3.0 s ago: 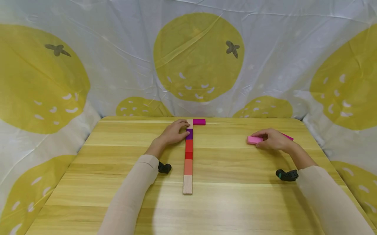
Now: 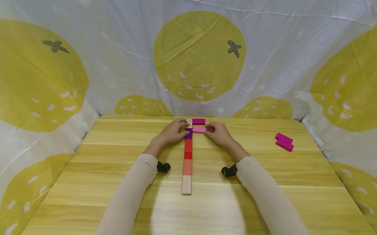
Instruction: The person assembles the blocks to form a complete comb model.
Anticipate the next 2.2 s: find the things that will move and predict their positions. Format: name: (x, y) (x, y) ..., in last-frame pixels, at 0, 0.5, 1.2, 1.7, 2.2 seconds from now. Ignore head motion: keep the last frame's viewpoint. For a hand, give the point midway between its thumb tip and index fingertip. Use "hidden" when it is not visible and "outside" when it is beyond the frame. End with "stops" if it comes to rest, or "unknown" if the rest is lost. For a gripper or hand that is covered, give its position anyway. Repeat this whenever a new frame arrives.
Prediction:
left hand: (185, 129) (185, 129) (185, 129) (186, 131) (186, 140)
right hand: (201, 130) (200, 129) (202, 129) (216, 128) (237, 128)

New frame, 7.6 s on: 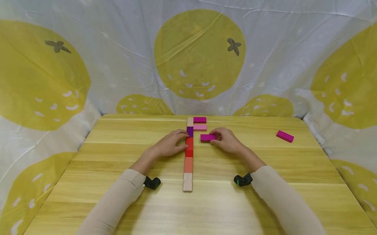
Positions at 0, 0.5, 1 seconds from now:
magenta block: (209, 138) (203, 136) (200, 137)
right hand: (206, 138) (200, 137) (198, 138)

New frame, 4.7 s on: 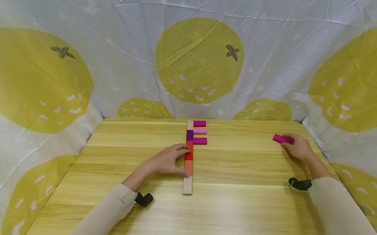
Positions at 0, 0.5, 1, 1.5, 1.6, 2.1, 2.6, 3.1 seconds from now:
magenta block: (282, 140) (260, 139) (240, 141) (229, 144) (228, 144) (216, 145) (206, 148) (200, 151)
right hand: (279, 139) (256, 140) (237, 142) (226, 144) (224, 144) (212, 145) (202, 149) (197, 151)

